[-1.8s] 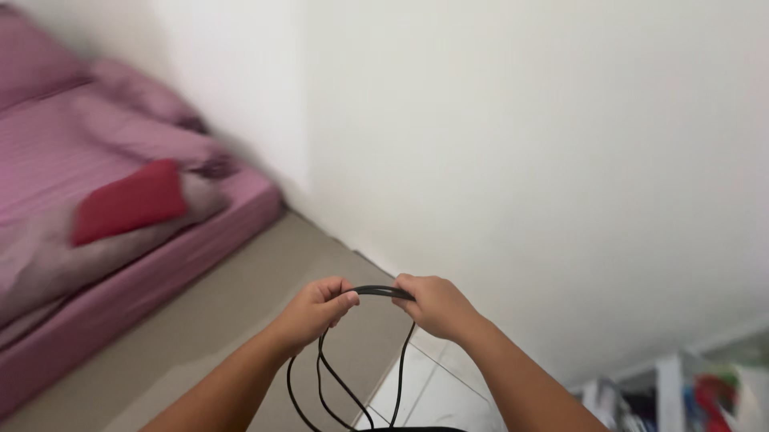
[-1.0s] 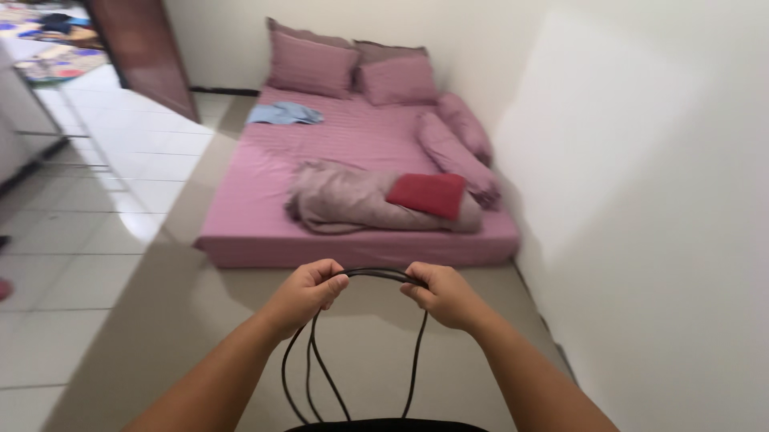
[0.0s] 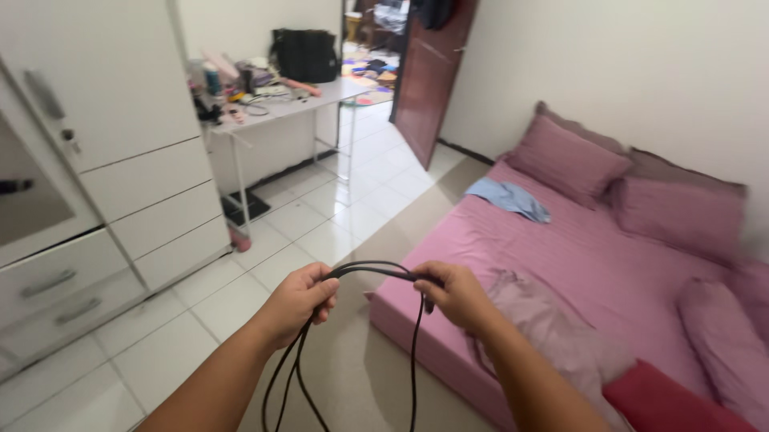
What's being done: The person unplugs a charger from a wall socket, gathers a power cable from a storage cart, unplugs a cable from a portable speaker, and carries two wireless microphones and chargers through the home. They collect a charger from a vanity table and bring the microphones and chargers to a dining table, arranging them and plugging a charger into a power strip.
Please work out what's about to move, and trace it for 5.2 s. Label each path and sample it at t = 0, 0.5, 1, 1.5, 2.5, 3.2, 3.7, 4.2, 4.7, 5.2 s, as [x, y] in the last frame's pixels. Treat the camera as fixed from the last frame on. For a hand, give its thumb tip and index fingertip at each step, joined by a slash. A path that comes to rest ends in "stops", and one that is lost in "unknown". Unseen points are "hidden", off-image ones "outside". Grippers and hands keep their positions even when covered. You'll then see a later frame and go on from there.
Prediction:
black power cable: [370, 269] [311, 230] [318, 172] [351, 135] [408, 91] [416, 72] [404, 59] [394, 50] [369, 40] [360, 38]
left hand: [337, 280]/[338, 286] [288, 192]/[293, 199] [276, 150]/[279, 153] [324, 115]/[325, 118] [391, 73]/[393, 75] [409, 46]/[411, 49] [406, 47]/[407, 52] [394, 36]/[394, 40] [378, 32]/[376, 36] [367, 22]/[366, 26]
right hand: [415, 286]/[409, 279] [368, 183]/[367, 180] [386, 115]/[380, 118] [380, 101]/[378, 104] [424, 75]/[423, 79] [425, 62]/[424, 66] [405, 49]/[404, 53] [392, 36]/[390, 40] [383, 25]/[380, 27] [386, 24]/[389, 24]

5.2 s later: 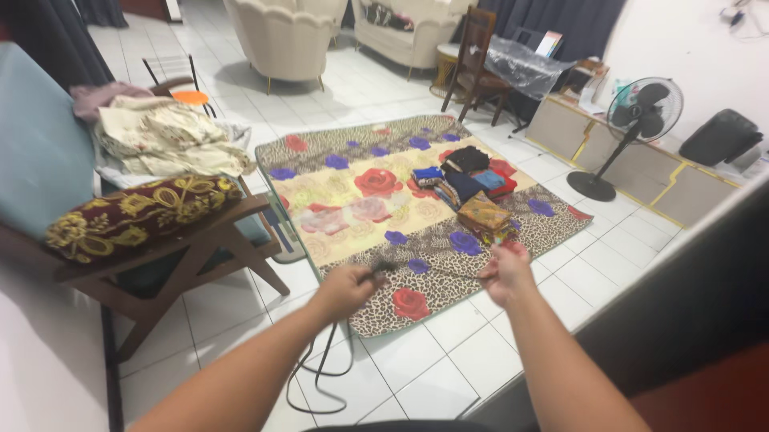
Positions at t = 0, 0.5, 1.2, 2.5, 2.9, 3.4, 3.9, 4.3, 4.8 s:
black power cable: [330, 354] [371, 230] [472, 180] [605, 121] [633, 106] [624, 83] [623, 70] [620, 61] [619, 52]
left hand: [382, 277]/[377, 289] [380, 170]/[377, 184] [480, 126]/[477, 136] [627, 93]/[628, 96] [648, 83]/[647, 86] [644, 68]/[644, 65] [642, 56]/[644, 53] [642, 48]/[642, 46] [642, 35]/[643, 35]
right hand: [493, 248]/[506, 245] [517, 176]/[511, 181] [557, 137]/[550, 138] [650, 100]/[650, 102] [666, 86]/[668, 87] [656, 67]/[656, 69] [652, 55]/[651, 57] [647, 46]/[645, 48] [645, 38]/[644, 40]

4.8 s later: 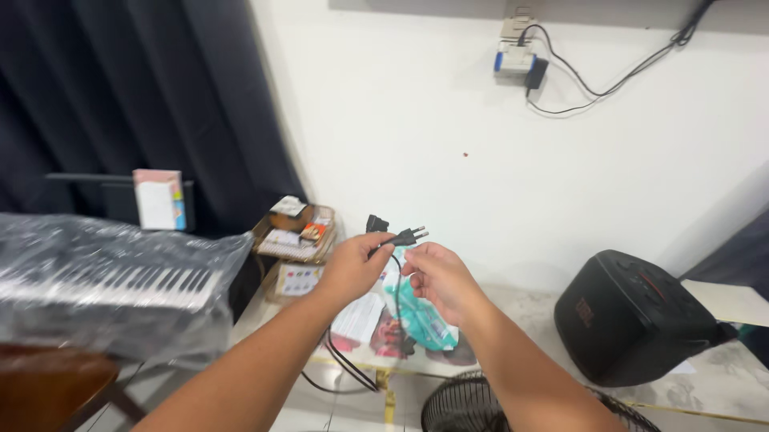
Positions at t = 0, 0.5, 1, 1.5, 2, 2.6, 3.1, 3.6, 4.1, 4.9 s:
black power cable: [354, 370] [392, 209] [415, 159] [427, 156] [441, 150] [442, 131] [448, 139] [432, 158] [432, 186] [468, 266]
left hand: [390, 247]/[391, 236] [417, 120]/[417, 119] [456, 75]/[457, 75] [470, 68]/[470, 69] [475, 66]/[476, 67] [487, 69]/[488, 68] [492, 73]/[487, 73] [444, 107]/[454, 93] [459, 159]/[483, 128] [551, 236]/[571, 226]
right hand: [410, 255]/[411, 260] [458, 149]/[458, 152] [492, 96]/[495, 98] [504, 79]/[512, 76] [507, 72]/[517, 67] [506, 72]/[518, 66] [505, 73]/[516, 67] [467, 113]/[470, 113] [470, 153]/[468, 157] outside/[768, 313]

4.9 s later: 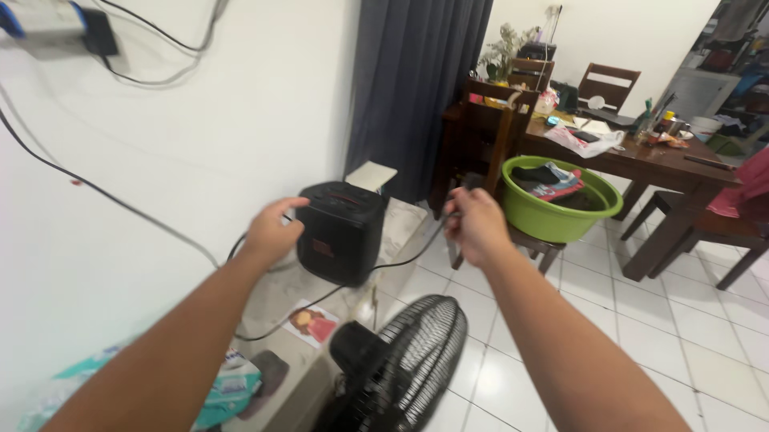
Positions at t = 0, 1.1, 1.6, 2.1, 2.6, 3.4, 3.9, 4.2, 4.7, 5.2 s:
black power cable: [246, 330] [465, 259] [482, 262] [489, 241] [448, 210] [383, 225] [408, 234] [399, 239] [402, 240] [397, 246]
left hand: [295, 228]/[300, 206] [495, 217]/[490, 207] [467, 201]/[460, 198] [446, 178]/[441, 177] [416, 172]/[411, 171] [371, 187]/[364, 184] [363, 190]/[353, 184] stops
right hand: [458, 193]/[456, 197] [616, 166]/[608, 166] [552, 167]/[545, 170] [505, 159]/[502, 164] [455, 158]/[452, 160] [383, 193]/[379, 196] [364, 222]/[362, 224] [366, 236]/[359, 240] stops

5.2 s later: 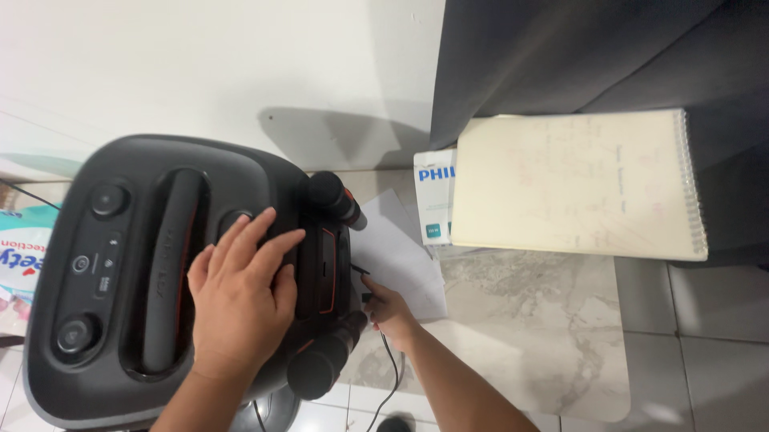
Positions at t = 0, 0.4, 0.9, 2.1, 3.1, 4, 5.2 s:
black power cable: [394, 378] [386, 365] [382, 364] [364, 364] [362, 367] [107, 262] [107, 262]
black wireless microphone with orange stripe: [324, 358] [324, 358] [324, 358] [324, 358] [324, 358] [326, 354] outside
left hand: [285, 270]/[295, 235] [286, 267]/[296, 238] [286, 265]/[294, 237] [287, 266]/[297, 238] [285, 265]/[297, 237] [277, 264]/[288, 233] [255, 385]/[259, 336]
right hand: [371, 304]/[360, 283] [362, 282]/[358, 272] [353, 279]/[362, 268] [354, 281]/[360, 276] [355, 276]/[353, 276] [349, 368]/[335, 321] [389, 391]/[367, 335]

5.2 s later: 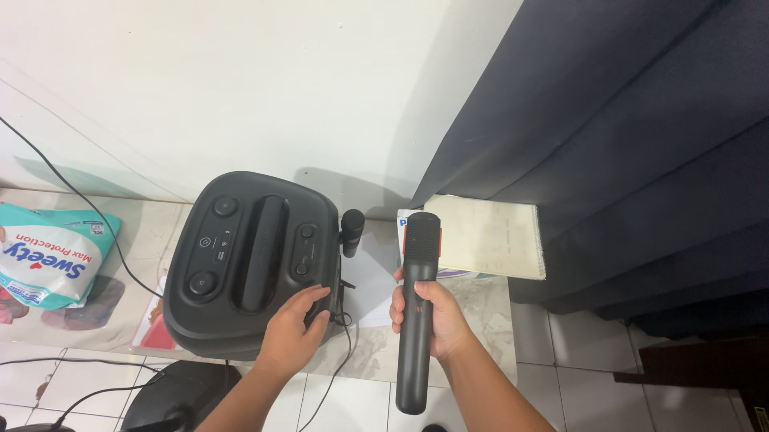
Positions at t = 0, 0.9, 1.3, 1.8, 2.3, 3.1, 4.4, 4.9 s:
black wireless microphone with orange stripe: [417, 312] [318, 277] [312, 269] [313, 270] [313, 324] [250, 413] outside hidden
black wireless microphone with orange stripe: [351, 232] [351, 232] [352, 228] [361, 213] [406, 299] [346, 376] outside hidden
left hand: [324, 314]/[325, 290] [336, 297]/[332, 272] [333, 290]/[327, 262] [335, 289]/[328, 262] [333, 324]/[338, 295] [305, 392]/[319, 335] outside unknown
right hand: [419, 285]/[400, 276] [358, 250]/[371, 242] [345, 241]/[350, 227] [353, 226]/[357, 206] [432, 229]/[400, 248] [379, 278]/[334, 295] outside unknown

